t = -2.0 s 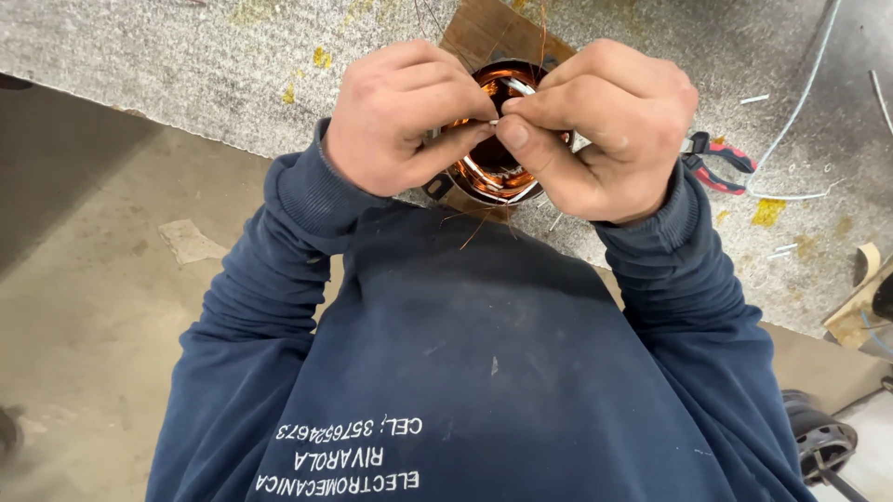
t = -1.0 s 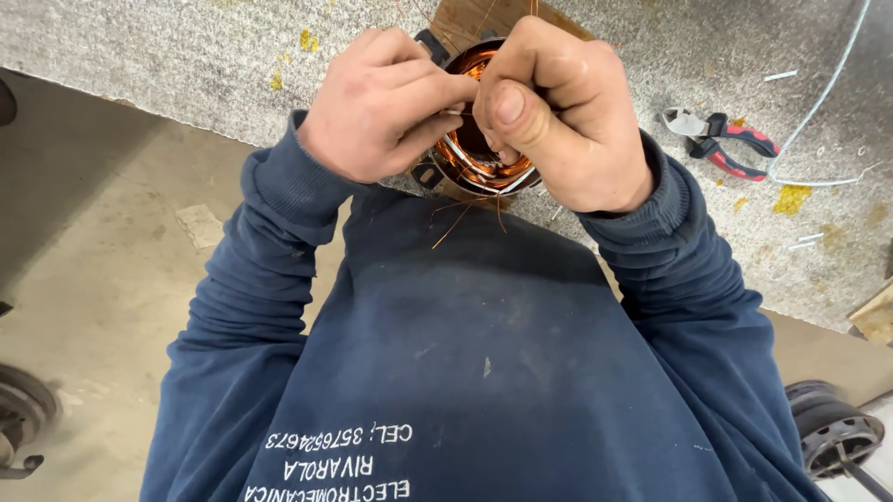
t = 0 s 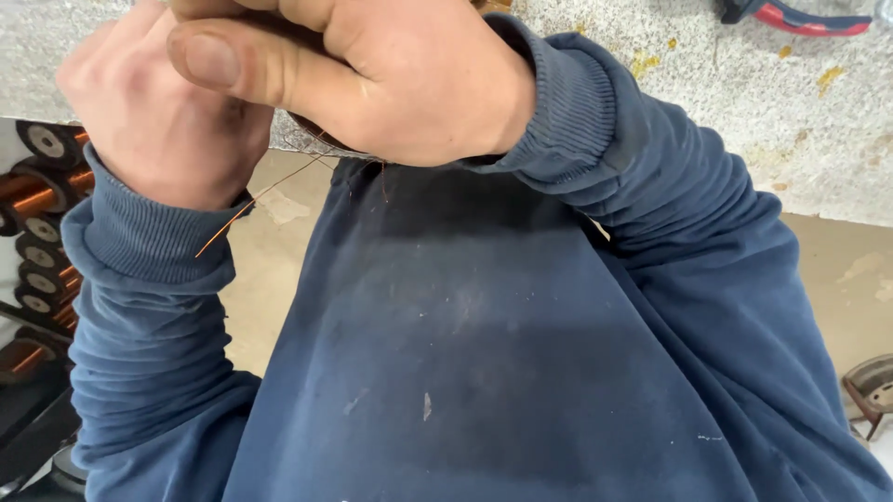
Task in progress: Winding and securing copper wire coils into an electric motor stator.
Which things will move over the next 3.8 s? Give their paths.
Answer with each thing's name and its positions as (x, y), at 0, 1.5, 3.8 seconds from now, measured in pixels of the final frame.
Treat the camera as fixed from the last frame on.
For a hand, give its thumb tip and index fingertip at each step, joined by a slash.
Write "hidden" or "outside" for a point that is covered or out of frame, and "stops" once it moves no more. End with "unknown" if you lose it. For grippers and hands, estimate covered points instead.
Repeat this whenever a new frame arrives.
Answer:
left hand: (227, 62)/(238, 51) (281, 55)/(263, 33) (333, 192)/(336, 145)
right hand: (271, 81)/(204, 59) (285, 85)/(253, 21) outside

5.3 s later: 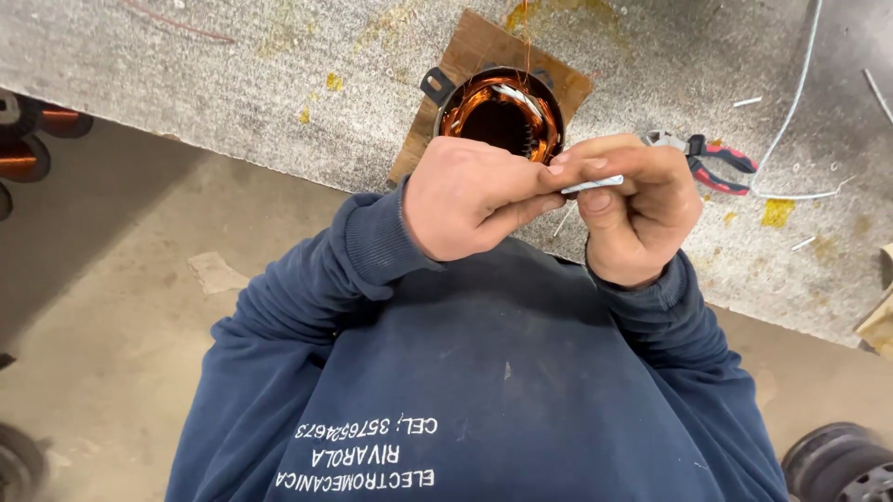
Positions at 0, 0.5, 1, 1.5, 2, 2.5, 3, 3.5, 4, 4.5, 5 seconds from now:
short white insulating sleeve: (592, 184) (586, 187) (545, 189) (553, 189) hidden hidden hidden hidden (546, 174) (516, 175) (516, 175)
left hand: (555, 209)/(560, 191) (544, 200)/(555, 173) (512, 181)/(528, 163) (526, 187)/(534, 176) (533, 213)/(541, 191) (533, 196)/(537, 184) (519, 193)/(526, 183) (537, 220)/(540, 180) (523, 188)/(535, 176) (471, 148)/(475, 138) (449, 220)/(466, 217)
right hand: (594, 190)/(605, 167) (568, 182)/(586, 166) (547, 194)/(554, 178) (554, 190)/(557, 176) (536, 203)/(543, 178) (537, 202)/(538, 183) (535, 205)/(537, 183) (520, 147)/(514, 127) (537, 152)/(540, 140) (522, 133)/(513, 92) (505, 147)/(500, 90)

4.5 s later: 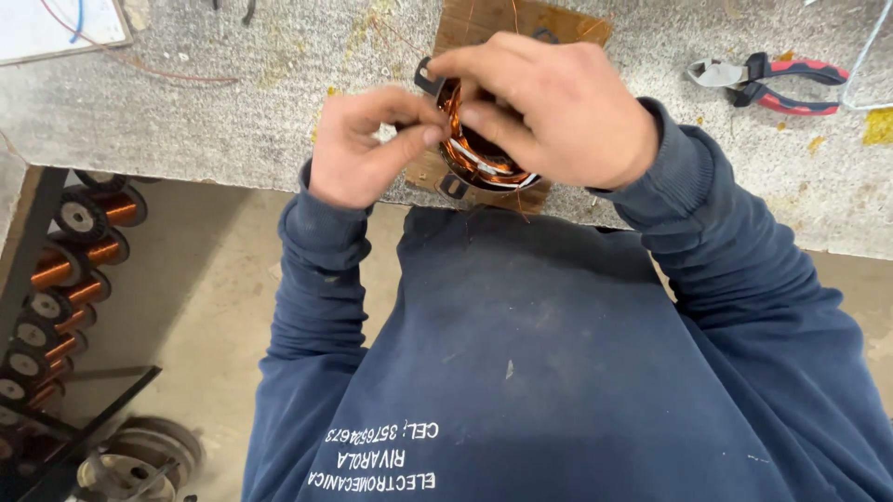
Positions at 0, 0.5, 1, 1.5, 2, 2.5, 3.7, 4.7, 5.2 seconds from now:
red and black cutting pliers: (765, 82) (765, 82) (765, 82) (765, 82) (765, 82) (765, 82) (752, 104) (515, 223) (528, 215)
short white insulating sleeve: (472, 158) (472, 158) (471, 134) (485, 150) (509, 158) hidden (460, 164) stops
thin copper lead wires: (466, 216) (460, 198) (496, 145) (486, 127) (500, 136) hidden (426, 154) (447, 168) (451, 166)
left hand: (433, 134)/(434, 123) (426, 213)/(436, 209) (424, 92)/(426, 82) (464, 71)/(464, 68) (479, 67)/(481, 58) (462, 180)/(481, 170) (421, 158)/(419, 148) (432, 180)/(433, 171) (437, 180)/(436, 171)
right hand: (469, 111)/(444, 70) (455, 131)/(431, 70) (504, 160)/(517, 144) (508, 210)/(520, 183) (503, 240)/(511, 213) (612, 209)/(641, 186) (760, 155)/(795, 108) (530, 288)/(490, 255) (543, 287)/(492, 245)

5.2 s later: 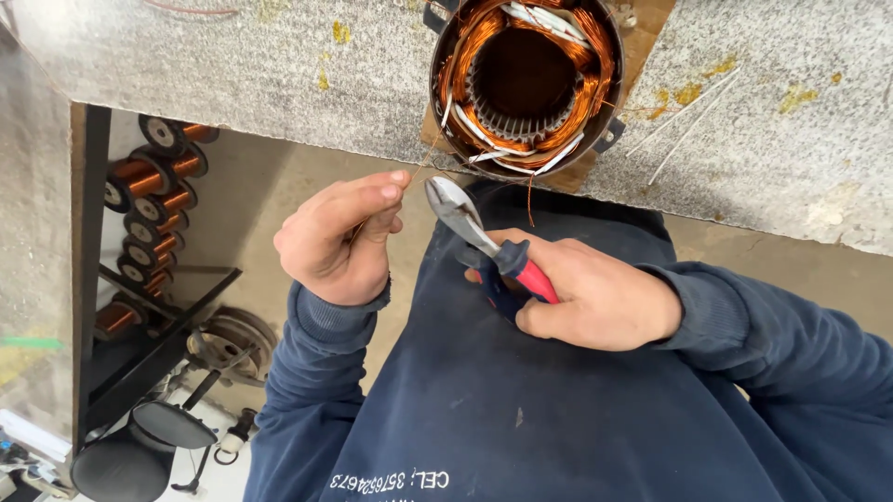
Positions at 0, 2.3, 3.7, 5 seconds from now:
red and black cutting pliers: (500, 254) (838, 67) outside hidden
short white insulating sleeve: (470, 127) hidden hidden (510, 113)
short white insulating sleeve: (446, 109) hidden hidden (471, 97)
thin copper lead wires: (414, 173) hidden hidden (519, 173)
left hand: (396, 194)/(389, 190) outside unknown
right hand: (525, 320)/(473, 258) (793, 98)/(877, 52) (699, 279)/(722, 281) (563, 121)/(574, 113)

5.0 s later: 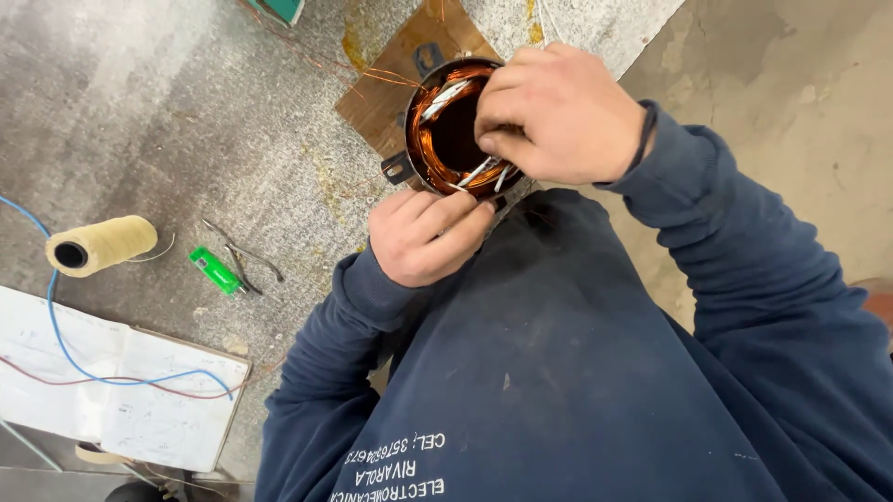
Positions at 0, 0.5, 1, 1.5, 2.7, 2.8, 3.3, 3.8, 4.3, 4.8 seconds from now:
short white insulating sleeve: (474, 173) (464, 167) (467, 169) (478, 170) (509, 184) (507, 184) (504, 190) stops
short white insulating sleeve: (459, 188) hidden hidden hidden (485, 202) (483, 202) (484, 204) (483, 205) (486, 212) (496, 202)
thin copper lead wires: (488, 198) (466, 191) (475, 190) (479, 186) (503, 211) (498, 210) (512, 217) (507, 213) (506, 222) (490, 227)
left hand: (478, 216)/(489, 204) (508, 212)/(471, 200) (503, 203)/(484, 180) (495, 199)/(478, 198) (490, 219)/(481, 206) (489, 219)/(482, 204) (495, 224)/(481, 217) (489, 225)/(475, 214) (473, 203)/(461, 201) (485, 213)/(501, 190)
right hand: (488, 146)/(491, 135) (499, 200)/(469, 173) (518, 181)/(478, 174) (523, 180)/(487, 172) (512, 204)/(514, 182) (508, 205)/(506, 187) (528, 189)/(521, 176) (520, 223)/(525, 207) (520, 226)/(532, 210) (484, 235)/(493, 231)

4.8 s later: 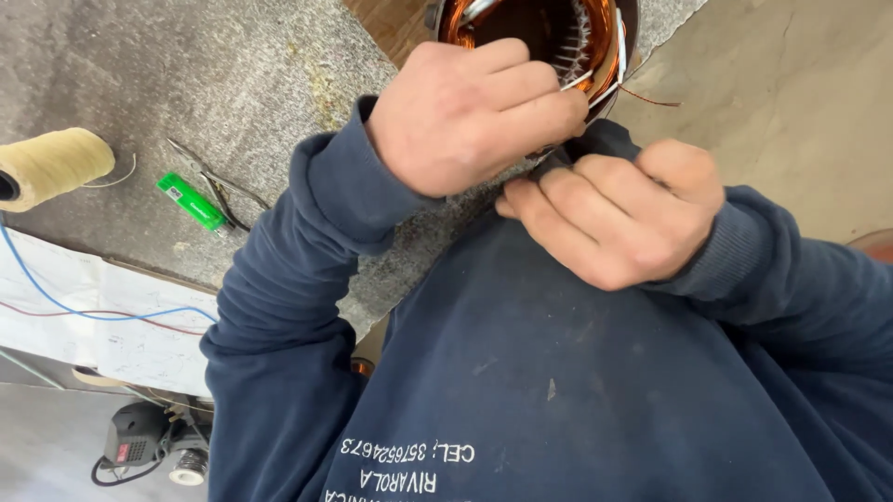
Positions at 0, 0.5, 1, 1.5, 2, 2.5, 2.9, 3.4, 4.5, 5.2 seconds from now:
short white insulating sleeve: (545, 126) (557, 113) (560, 120) (566, 113) (573, 105) (571, 111) (570, 116) hidden hidden hidden
thin copper lead wires: (537, 162) (589, 130) (587, 130) (619, 149) (598, 117) (619, 140) (595, 129) (602, 152) (619, 135) (611, 139)
left hand: (532, 142)/(562, 112) (581, 165)/(599, 141) (555, 140)/(552, 126) (588, 125)/(617, 70) (593, 131)/(593, 120) (606, 134)/(617, 102) (603, 148)/(598, 133) (589, 147)/(612, 104) (607, 114)/(604, 98) (604, 124)/(600, 105)
right hand: (526, 172)/(539, 167) (624, 116)/(635, 75) (602, 112)/(626, 95) (591, 199)/(608, 186) (669, 102)/(646, 86) (622, 175)/(631, 148) (670, 115)/(639, 92) (606, 179)/(619, 161) (645, 114)/(644, 93) (693, 123)/(648, 122)

